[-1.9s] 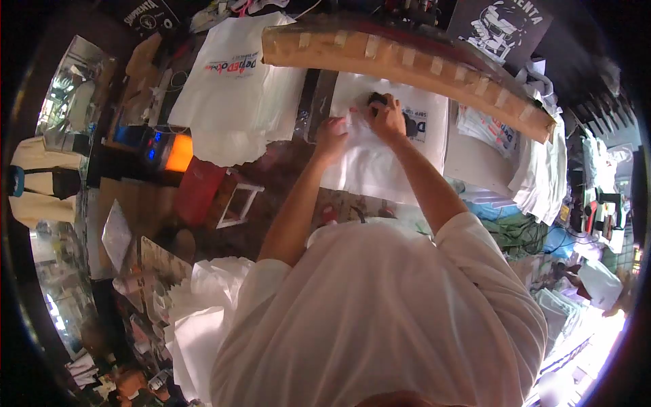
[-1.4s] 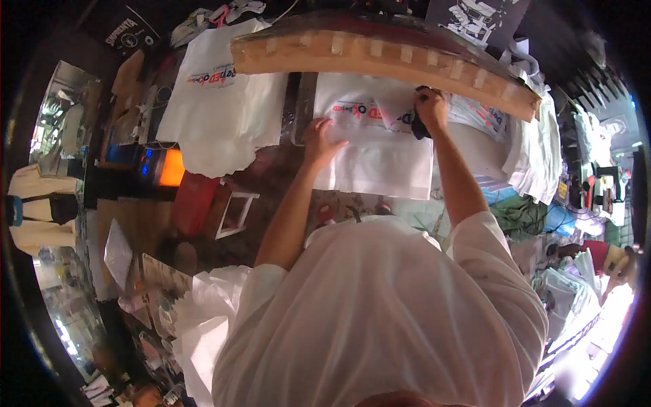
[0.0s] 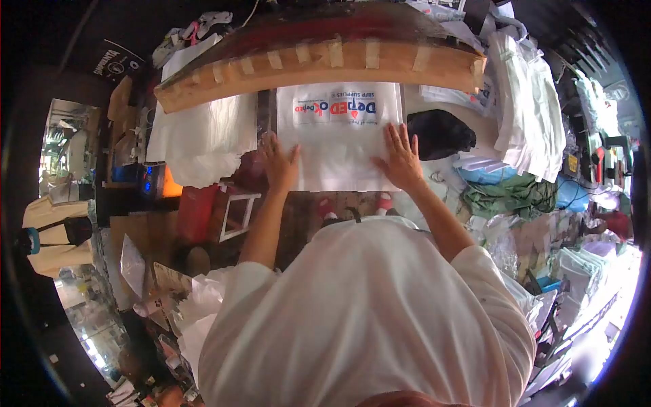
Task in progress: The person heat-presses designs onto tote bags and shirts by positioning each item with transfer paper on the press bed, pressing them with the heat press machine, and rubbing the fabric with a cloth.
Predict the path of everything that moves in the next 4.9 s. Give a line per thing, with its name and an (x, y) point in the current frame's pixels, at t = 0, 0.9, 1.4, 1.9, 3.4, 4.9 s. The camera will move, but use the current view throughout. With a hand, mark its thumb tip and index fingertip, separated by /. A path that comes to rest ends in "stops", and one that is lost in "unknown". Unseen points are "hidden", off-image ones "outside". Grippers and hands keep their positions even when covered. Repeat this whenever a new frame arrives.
white DepED printed tote bag: (339, 134) (343, 150) (343, 147) (344, 146) (168, 187) (195, 107)
left hand: (298, 145)/(271, 132) (281, 185)/(277, 188) (284, 198)/(281, 203) (300, 215)/(307, 213) (134, 271)/(125, 264) (160, 155)/(164, 159)
right hand: (376, 157)/(385, 129) (401, 166)/(406, 165) (381, 127)/(390, 106) (395, 137)/(407, 118) (225, 183)/(220, 170) (206, 109)/(210, 95)

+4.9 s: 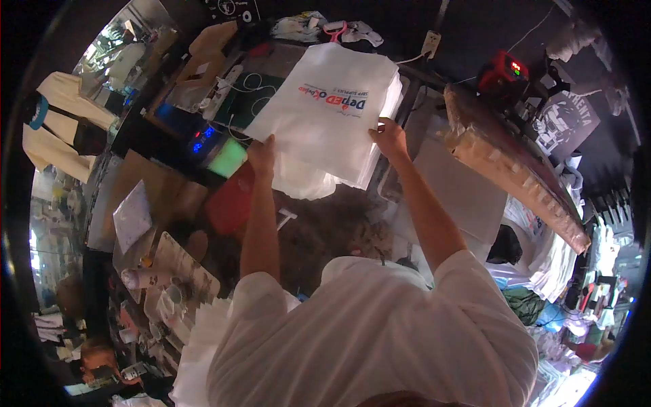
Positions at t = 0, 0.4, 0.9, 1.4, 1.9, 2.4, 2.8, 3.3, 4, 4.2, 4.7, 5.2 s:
black cloth: (503, 245) (503, 245) (503, 245) (503, 245) (503, 245) (503, 245) (503, 245) (503, 245) (503, 245) (502, 242) (524, 238) (505, 148)
white DepED printed tote bag: (328, 110) (326, 102) (315, 97) (322, 62) (318, 105) (320, 112) stops
left hand: (272, 135)/(269, 140) (274, 125)/(261, 133) (358, 152)/(335, 116) (291, 94)/(298, 82) (360, 143)/(346, 137) (369, 96)/(357, 81) (374, 88)/(360, 76) (363, 191)/(375, 195) (389, 279)/(384, 276) (382, 286)/(377, 281) (372, 299)/(368, 295) (369, 278)/(365, 273)
right hand: (370, 130)/(376, 119) (363, 116)/(383, 112) (353, 109)/(359, 107) (357, 129)/(375, 123) (369, 132)/(375, 135) (365, 185)/(364, 184) (393, 252)/(393, 246) (412, 264)/(411, 263) (506, 240)/(514, 234) (496, 243)/(509, 233) (535, 236)/(533, 228) (519, 138)/(514, 129)

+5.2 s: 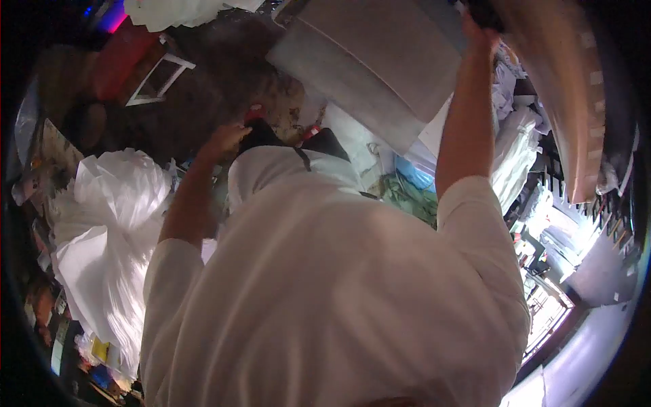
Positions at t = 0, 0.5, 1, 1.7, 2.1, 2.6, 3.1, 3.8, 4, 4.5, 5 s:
black cloth: (483, 13) (507, 53) outside (459, 13) (539, 217) (456, 129) stops
gray-brown pad sheet: (387, 49) (387, 49) (387, 49) (387, 49) (387, 49) (372, 51) (405, 22) (279, 209) (248, 278) (275, 376) (253, 320)
gray-brown pad sheet: hidden hidden hidden hidden hidden hidden (209, 320) (209, 320) (209, 320) (215, 318) (192, 386)
left hand: (248, 133)/(245, 127) (233, 158)/(233, 155) (219, 149)/(221, 146) (233, 126)/(232, 127) (229, 101)/(232, 106) (265, 35)/(262, 35) (350, 14)/(342, 6) (255, 273)/(243, 263) (249, 331)/(243, 325) (248, 353)/(247, 348) outside
right hand: (508, 18)/(504, 2) (533, 49)/(526, 31) outside (518, 28)/(514, 7) (547, 230)/(555, 213) (439, 100)/(448, 102) (445, 106)/(447, 91) (340, 213)/(305, 166) (277, 295)/(229, 246) (277, 384)/(244, 379) (223, 303)/(208, 292)

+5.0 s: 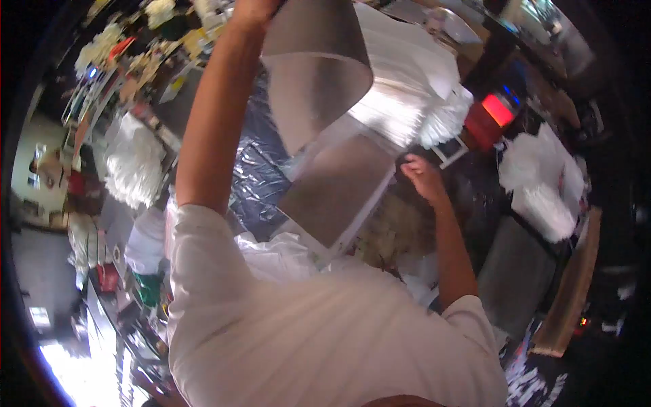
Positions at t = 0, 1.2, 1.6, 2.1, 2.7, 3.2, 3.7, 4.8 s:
gray-brown pad sheet: (315, 71) (497, 262) (498, 270) (501, 272) (501, 277) (505, 276) (507, 280) (507, 283)
left hand: outside (481, 260)/(488, 255) (513, 208)/(508, 203) (507, 217)/(500, 213) (502, 224)/(505, 220) (503, 222)/(509, 217) (487, 212)/(491, 204) (497, 232)/(495, 223)
right hand: (404, 168)/(405, 158) (489, 348)/(491, 348) (480, 322)/(475, 324) (487, 318)/(480, 327) (492, 323)/(490, 329) (488, 316)/(492, 327) (481, 316)/(475, 325) (382, 317)/(375, 309)

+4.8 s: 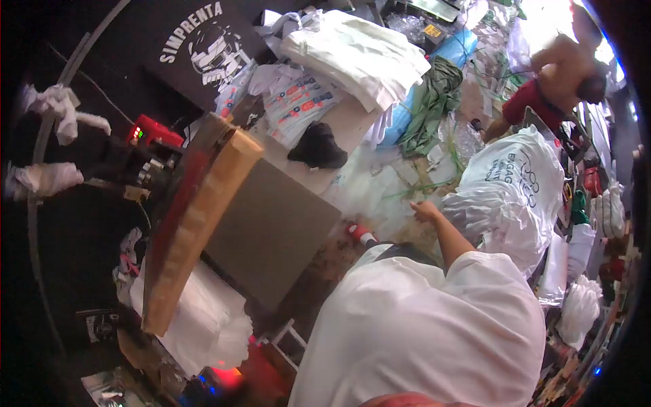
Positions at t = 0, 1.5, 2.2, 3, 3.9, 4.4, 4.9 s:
gray-brown pad sheet: (271, 232) (263, 242) (263, 239) (265, 238) (257, 243) stops
white T-shirt with people graphic: (509, 185) (509, 185) (509, 185) (509, 185) (509, 185) (509, 185) (546, 211)
left hand: (297, 303)/(295, 310) (255, 301)/(252, 300) (257, 294)/(252, 294) (258, 294)/(263, 292) (416, 336)/(413, 335) (541, 275)/(539, 272) (537, 235)/(538, 230)
right hand: (410, 203)/(413, 211) (299, 201)/(294, 177) (302, 195)/(300, 183) (310, 206)/(305, 190) (287, 258)/(263, 255) (408, 314)/(400, 320) (449, 296)/(445, 302)

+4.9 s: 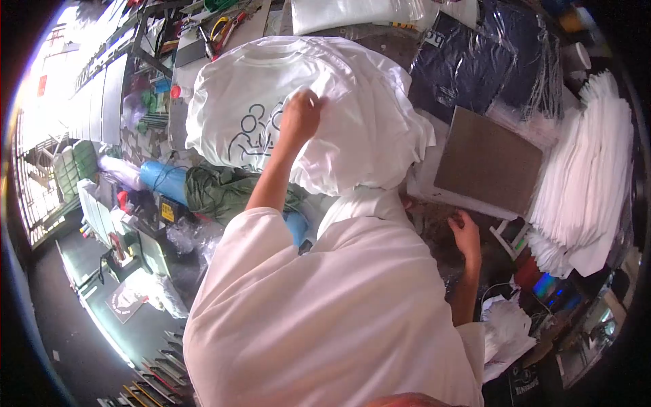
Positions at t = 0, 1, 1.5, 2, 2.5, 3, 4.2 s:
white T-shirt with people graphic: (280, 107) (499, 360) (462, 374) (470, 370) (454, 358) (434, 356) (431, 336)
left hand: (325, 104)/(316, 101) (505, 355)/(510, 354) (479, 362)/(485, 358) (496, 355)/(495, 357) (487, 334)/(486, 333) (448, 377)/(450, 381) (476, 326)/(470, 317)
right hand: (452, 220)/(458, 212) (477, 356)/(500, 342) (449, 392)/(454, 391) (442, 390)/(442, 387) (416, 388)/(411, 386) (385, 376)/(378, 380) (384, 332)/(382, 322)

